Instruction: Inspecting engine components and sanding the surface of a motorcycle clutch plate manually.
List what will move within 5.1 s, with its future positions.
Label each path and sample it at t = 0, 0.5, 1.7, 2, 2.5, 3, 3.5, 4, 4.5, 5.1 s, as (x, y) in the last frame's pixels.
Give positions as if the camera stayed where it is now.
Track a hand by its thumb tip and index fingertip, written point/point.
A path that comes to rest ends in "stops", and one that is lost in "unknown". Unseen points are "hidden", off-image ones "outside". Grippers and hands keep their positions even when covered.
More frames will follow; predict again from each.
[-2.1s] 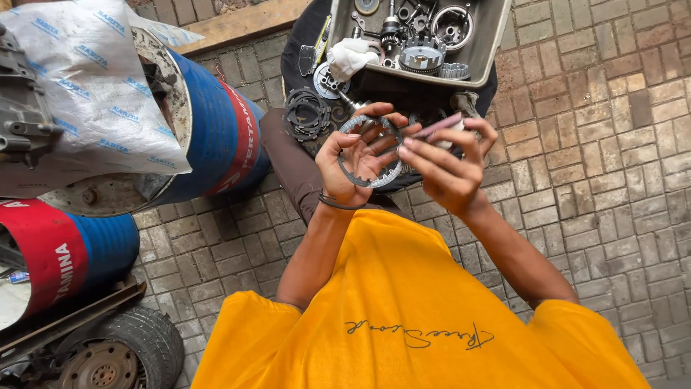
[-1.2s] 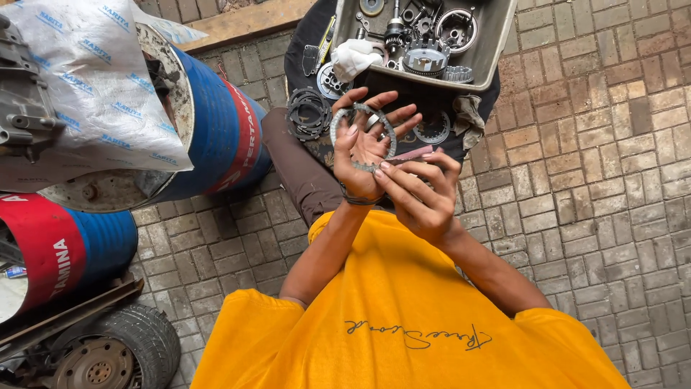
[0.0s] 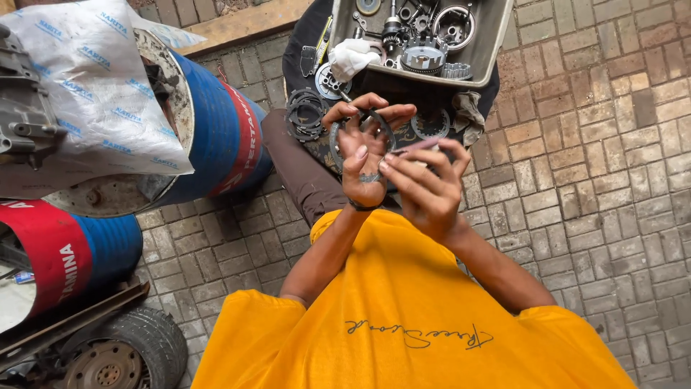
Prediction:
left hand: (361, 149)/(353, 114) (360, 150)/(359, 108) (359, 152)/(370, 106) (364, 162)/(359, 118) (374, 164)/(370, 119) (354, 142)/(369, 105) (346, 132)/(368, 100) (340, 131)/(359, 99) (342, 137)/(356, 101) (347, 141)/(352, 105)
right hand: (396, 171)/(376, 170) (396, 187)/(375, 184) (406, 171)/(389, 172) (407, 159)/(390, 154) (409, 163)/(391, 159) (405, 174)/(390, 173) (402, 181)/(378, 178) (392, 178)/(373, 178) (390, 178)/(371, 175) (401, 169)/(381, 168)

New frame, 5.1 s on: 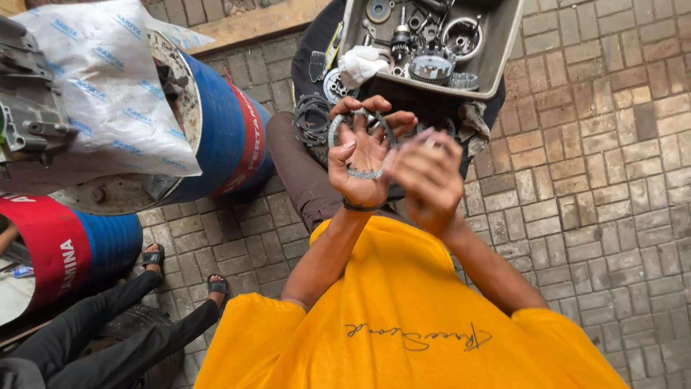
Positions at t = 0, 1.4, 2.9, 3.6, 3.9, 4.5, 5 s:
toothed metal clutch plate ring: (363, 143) (366, 143) (375, 131) (369, 126) (379, 126) (382, 124) (383, 132)
folded maroon sandpaper: (417, 142) (414, 141) (410, 142) (416, 133) (411, 148) (435, 134) (443, 136)
left hand: (350, 142)/(355, 107) (339, 152)/(363, 109) (346, 136)/(373, 101) (333, 117)/(362, 92) (342, 96)/(384, 82) (336, 92)/(371, 75) (362, 117)/(389, 76)
right hand: (403, 171)/(383, 170) (401, 165)/(382, 165) (395, 172)/(376, 172) (405, 165)/(380, 164) (397, 187)/(376, 187) (418, 154)/(413, 146) (426, 163)/(401, 159)

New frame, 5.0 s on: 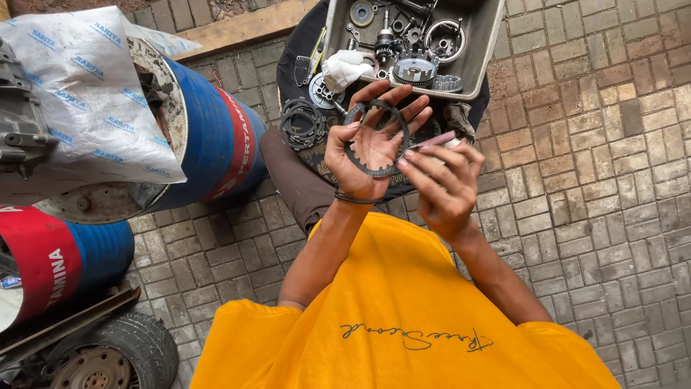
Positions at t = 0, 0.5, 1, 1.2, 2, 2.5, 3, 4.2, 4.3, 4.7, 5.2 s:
folded maroon sandpaper: (435, 143) (433, 139) (430, 142) (432, 142) (438, 134) (438, 140) (430, 154) (443, 129) (423, 155) (444, 126) (455, 124)
left hand: (355, 124)/(381, 83) (349, 129)/(375, 86) (342, 134)/(362, 88) (346, 139)/(363, 91) (343, 123)/(378, 84) (358, 106)/(403, 87) (356, 115)/(378, 85) (355, 118)/(381, 100) (353, 115)/(383, 101) (355, 115)/(388, 101) (361, 117)/(396, 101)
right hand: (419, 169)/(394, 166) (418, 167)/(390, 162) (412, 170)/(387, 163) (414, 168)/(387, 163) (412, 167)/(401, 164) (414, 166)/(405, 164) (402, 174)/(391, 168) (415, 156)/(401, 154) (397, 191)/(379, 186) (417, 163)/(398, 152) (434, 160)/(410, 155)

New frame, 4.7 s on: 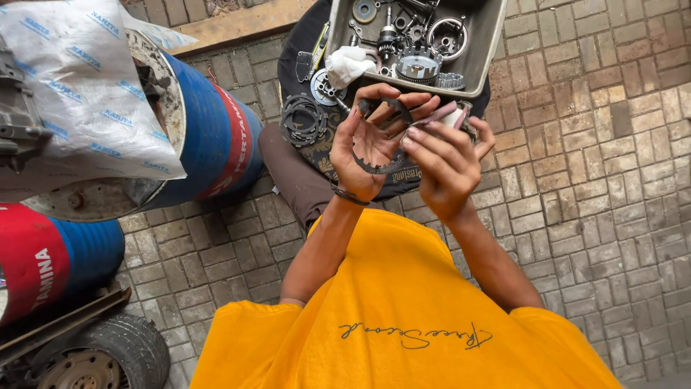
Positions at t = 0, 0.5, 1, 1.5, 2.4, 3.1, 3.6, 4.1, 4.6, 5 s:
folded maroon sandpaper: (444, 117) (454, 115) (462, 115) (455, 131) (447, 130) (424, 141) (419, 153) (420, 151) (421, 144) (414, 158)
left hand: (353, 106)/(387, 92) (360, 108)/(395, 92) (367, 117)/(402, 94) (364, 116)/(402, 98) (338, 95)/(387, 87) (356, 111)/(377, 83) (357, 118)/(380, 87) (357, 119)/(384, 89) (355, 123)/(382, 91) (344, 119)/(376, 96)
right hand: (416, 155)/(397, 144) (434, 151)/(409, 146) (443, 145)/(414, 142) (432, 162)/(410, 159) (418, 147)/(411, 145) (399, 158)/(394, 154) (396, 170)/(387, 169) (401, 167)/(390, 166) (402, 159)/(393, 158) (396, 173)/(384, 174)

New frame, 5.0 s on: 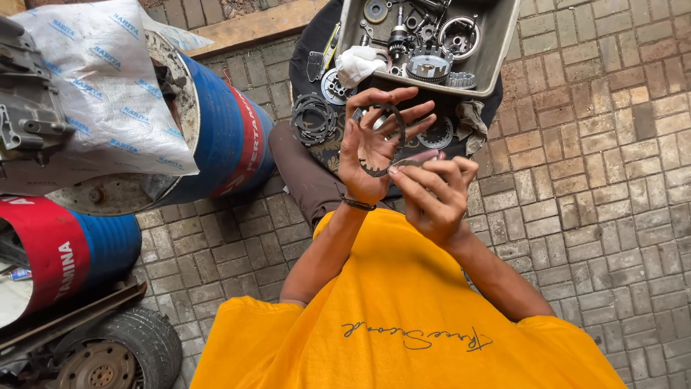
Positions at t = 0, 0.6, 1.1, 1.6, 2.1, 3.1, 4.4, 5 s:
folded maroon sandpaper: (419, 159) (425, 143) (419, 144) (419, 145) (417, 171) (413, 147) (419, 130) (420, 132)
left hand: (349, 120)/(380, 97) (340, 131)/(367, 105) (339, 133)/(366, 112) (335, 129)/(357, 111) (333, 125)/(360, 106) (353, 132)/(377, 110) (370, 131)/(371, 112) (378, 129)/(373, 117)
right hand: (400, 174)/(389, 175) (408, 155)/(396, 154) (401, 154)/(390, 155) (413, 150)/(403, 151) (422, 168)/(432, 163) (404, 164)/(403, 159) (418, 150)/(398, 146) (420, 156)/(399, 152)

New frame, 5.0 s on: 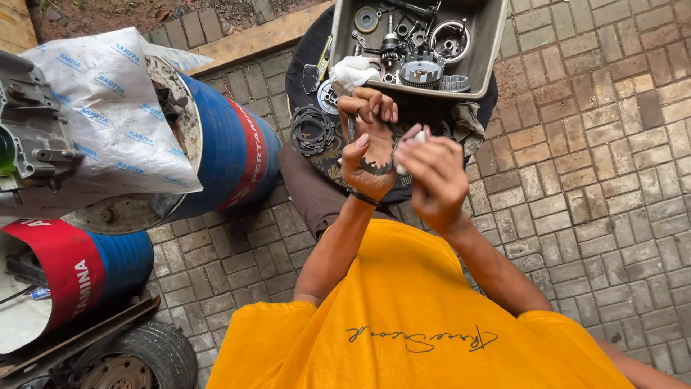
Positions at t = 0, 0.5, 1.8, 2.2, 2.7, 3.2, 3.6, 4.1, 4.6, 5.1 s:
folded maroon sandpaper: (412, 137) (415, 131) (410, 149) (414, 143) (416, 139) (420, 131) (426, 144) (396, 148) (392, 160) (405, 153)
left hand: (369, 138)/(364, 125) (366, 131)/(363, 126) (352, 128)/(352, 121) (357, 136)/(358, 129) (354, 133)/(356, 127) (341, 127)/(349, 123) (332, 133)/(344, 96) (347, 124)/(360, 100) (342, 131)/(366, 93) (346, 138)/(369, 106)
right hand: (413, 160)/(393, 157) (419, 153)/(396, 151) (410, 175)/(383, 168) (412, 165)/(393, 159) (417, 162)/(391, 154) (417, 152)/(400, 148) (431, 150)/(438, 136) (390, 178)/(371, 175) (390, 196)/(369, 193) (400, 188)/(378, 179)

